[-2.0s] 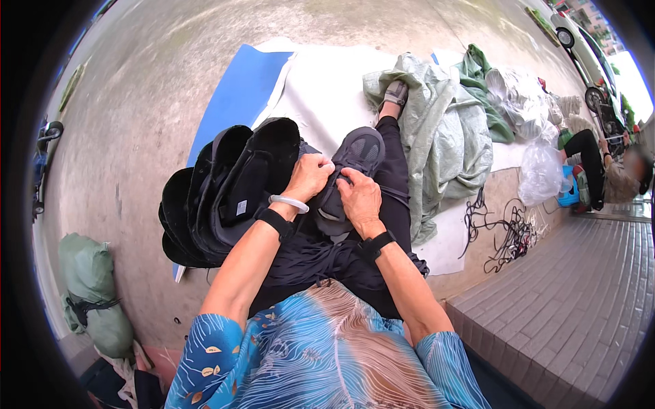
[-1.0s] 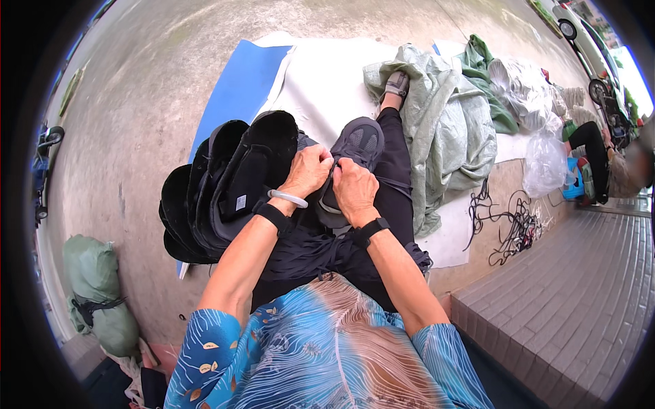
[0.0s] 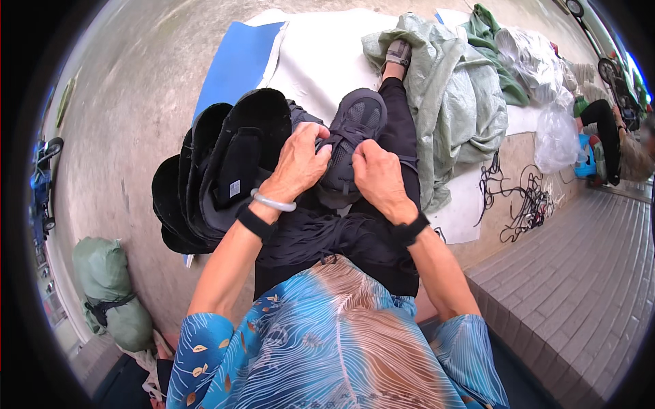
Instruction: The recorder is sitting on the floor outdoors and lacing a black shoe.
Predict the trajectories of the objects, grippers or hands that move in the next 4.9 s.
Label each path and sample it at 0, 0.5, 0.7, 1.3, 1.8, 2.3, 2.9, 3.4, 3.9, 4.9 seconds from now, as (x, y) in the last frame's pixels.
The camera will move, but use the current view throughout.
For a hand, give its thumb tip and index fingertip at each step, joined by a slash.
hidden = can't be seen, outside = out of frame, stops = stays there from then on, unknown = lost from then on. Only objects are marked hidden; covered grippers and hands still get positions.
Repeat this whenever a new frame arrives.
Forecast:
dark gray sneaker upper: (350, 143) (355, 144) (356, 150) (356, 150) (355, 144) (353, 145) (354, 141) (363, 136) (354, 137) (353, 140)
dark gray flat shoelace: (346, 140) (348, 170) (361, 191) (379, 196) (357, 156) (354, 167) (368, 165) (365, 147) (357, 141) (355, 143)
left hand: (329, 143)/(323, 136) (357, 170)/(359, 184) (374, 213)/(367, 221) (384, 267)/(371, 263) (338, 157)/(331, 165) (341, 141)/(338, 137) (339, 147)/(333, 151) (348, 161)/(349, 142) (355, 164)/(349, 166) (346, 166)/(339, 173)
right hand: (356, 156)/(362, 156) (334, 302)/(330, 294) (392, 261)/(382, 260) (383, 216)/(375, 224) (358, 187)/(370, 184) (361, 198)/(366, 209) (392, 205)/(392, 214) (372, 179)/(371, 174) (376, 159)/(375, 151) (371, 161)/(375, 151)

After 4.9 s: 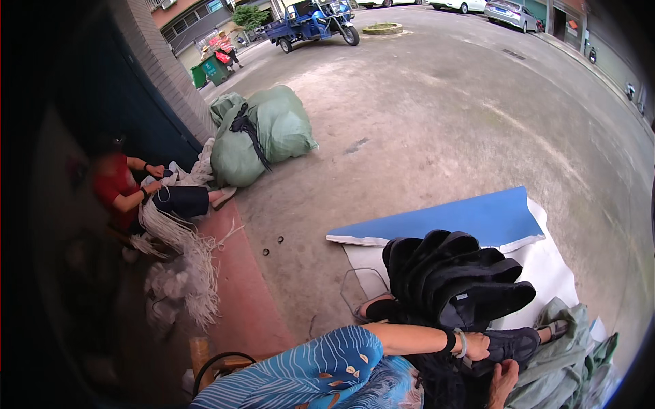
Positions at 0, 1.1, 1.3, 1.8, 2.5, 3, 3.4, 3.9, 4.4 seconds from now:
dark gray flat shoelace: (503, 350) (495, 351) (497, 354) (496, 348) (505, 350) (505, 348) (505, 349) (485, 361) (485, 366)
left hand: (487, 353)/(477, 350) (478, 357)/(462, 361) (482, 359)/(465, 361) (481, 361)/(463, 361) (492, 345)/(481, 349) (482, 350)/(474, 355) (472, 362)/(462, 365) (448, 381)/(432, 379) (450, 389)/(429, 384)
right hand: (495, 365)/(501, 363) (495, 381)/(494, 381) (500, 370)/(503, 368) (503, 361)/(507, 358) (494, 366)/(505, 362) (502, 361)/(514, 361) (505, 356)/(512, 354) unknown

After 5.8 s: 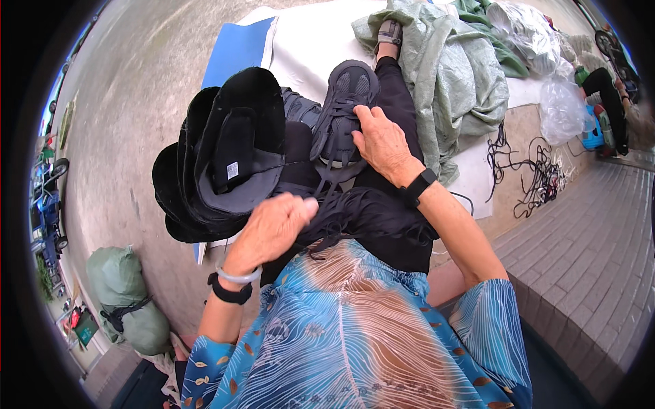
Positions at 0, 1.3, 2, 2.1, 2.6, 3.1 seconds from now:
dark gray flat shoelace: (332, 148) (343, 113) (345, 119) (344, 122) (335, 167) (339, 140)
left hand: (312, 205)/(300, 221) (330, 119)/(326, 113) (336, 141)/(328, 139) (335, 153)/(325, 152) (335, 235)/(329, 254) (321, 154)/(326, 155)
right hand: (357, 133)/(360, 115) (358, 147)/(357, 115) (358, 144)/(363, 113) (361, 143)/(366, 116) (335, 174)/(329, 192) (328, 175)/(321, 172)

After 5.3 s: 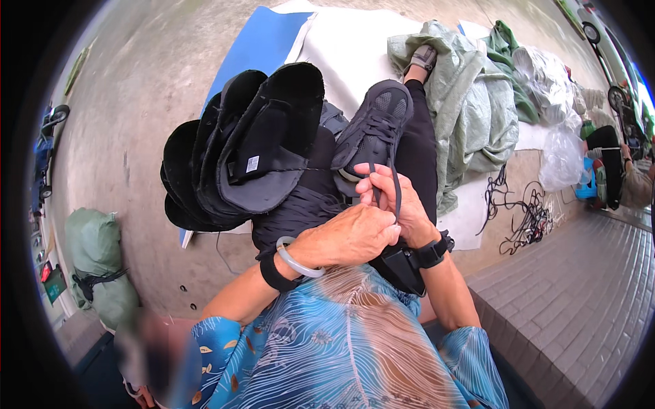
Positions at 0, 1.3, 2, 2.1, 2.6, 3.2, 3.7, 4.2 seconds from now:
dark gray flat shoelace: (384, 164) (387, 174) (313, 136) (294, 130) (242, 158) (390, 152) (389, 152) (384, 149)
left hand: (396, 232)/(387, 238) (391, 235)/(378, 251) (160, 139)/(176, 168) (113, 147)/(128, 164) unknown
right hand: (378, 174)/(362, 169) (367, 185)/(372, 173) (383, 177)/(389, 176) (370, 178)/(388, 174) (363, 161)/(370, 161) (429, 177)/(426, 190) (440, 180)/(443, 193) (444, 180)/(447, 184)

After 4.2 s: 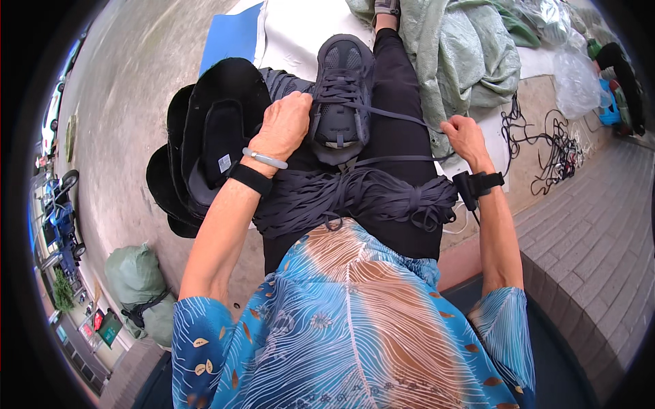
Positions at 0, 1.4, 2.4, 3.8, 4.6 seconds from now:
dark gray flat shoelace: (360, 106) (349, 102) (344, 100) (342, 93) (340, 89)
left hand: (304, 109)/(303, 106) (307, 105)/(306, 106) (314, 99)/(315, 103) (319, 93)/(315, 95) (320, 112)/(318, 97)
right hand: (442, 123)/(447, 127) (399, 144)/(399, 134) (380, 108)/(379, 111) (358, 121)/(374, 111) (365, 117)/(362, 106)

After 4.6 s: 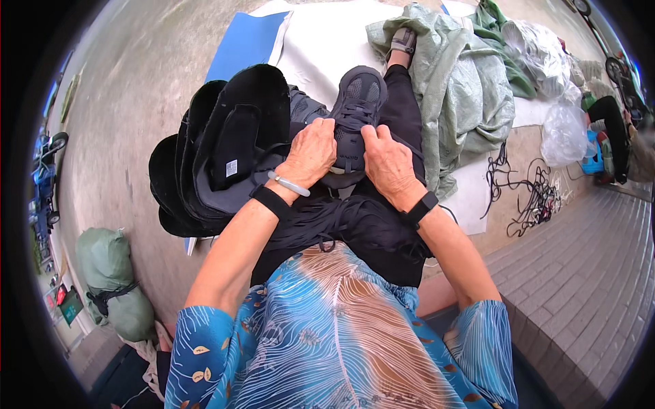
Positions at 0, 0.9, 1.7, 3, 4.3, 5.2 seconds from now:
dark gray flat shoelace: (353, 119) (352, 125) (352, 122) (348, 120) (366, 143) (365, 131)
left hand: (330, 137)/(330, 121) (326, 136)/(326, 121) (324, 132)/(324, 124) (338, 151)/(336, 150) (331, 136)/(323, 138) (335, 135)/(330, 137)
right hand: (371, 149)/(371, 139) (336, 154)/(342, 149) (332, 133)/(340, 132) (358, 135)/(364, 131) (382, 178)/(386, 183) (379, 148)/(375, 149)

